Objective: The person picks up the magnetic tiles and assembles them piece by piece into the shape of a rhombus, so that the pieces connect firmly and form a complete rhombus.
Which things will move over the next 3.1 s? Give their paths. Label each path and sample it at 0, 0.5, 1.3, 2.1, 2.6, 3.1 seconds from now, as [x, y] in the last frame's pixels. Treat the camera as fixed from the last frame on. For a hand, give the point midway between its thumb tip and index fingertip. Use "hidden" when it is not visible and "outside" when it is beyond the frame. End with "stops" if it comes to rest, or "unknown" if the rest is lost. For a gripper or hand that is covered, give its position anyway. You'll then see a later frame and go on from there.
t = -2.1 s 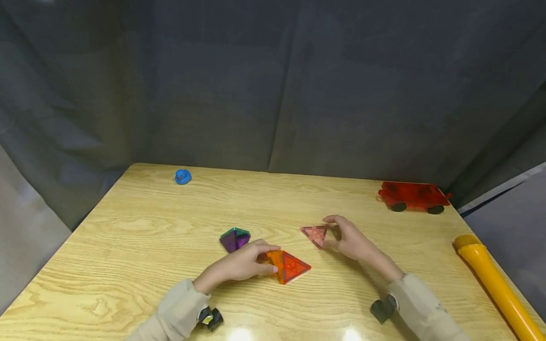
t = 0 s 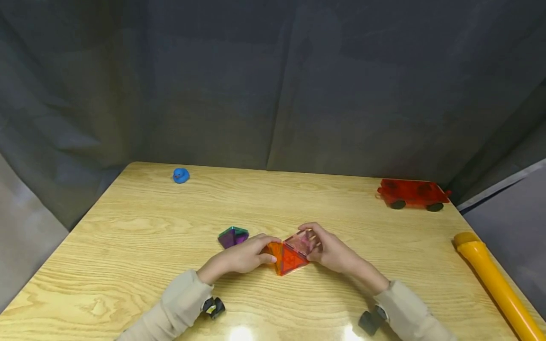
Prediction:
pink triangular magnetic tile: [300, 243] [299, 243] [298, 247] [297, 255] [300, 258] [299, 263]
left hand: [287, 247] [289, 245] [296, 243] [294, 245] [292, 242] [267, 217]
right hand: [311, 242] [309, 239] [299, 243] [299, 246] [301, 251] [305, 252]

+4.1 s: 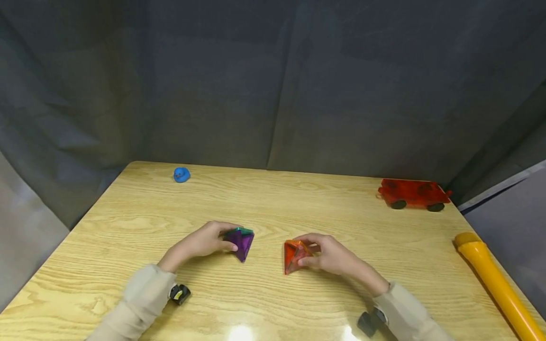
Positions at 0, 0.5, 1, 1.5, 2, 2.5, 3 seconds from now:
pink triangular magnetic tile: [298, 259] [296, 253] [292, 250] [291, 250] [289, 248] [286, 249] [287, 244]
joined orange and red magnetic triangles: [291, 253] [289, 248] [285, 245] [284, 244] [284, 240] [283, 239] [283, 235]
purple and green magnetic tile pyramid: [240, 242] [256, 245] [268, 247] [268, 247] [268, 246] [267, 247] [270, 243]
left hand: [248, 235] [265, 238] [277, 240] stops
right hand: [302, 249] [301, 243] [297, 243] [295, 242] [292, 240] [287, 239] [289, 235]

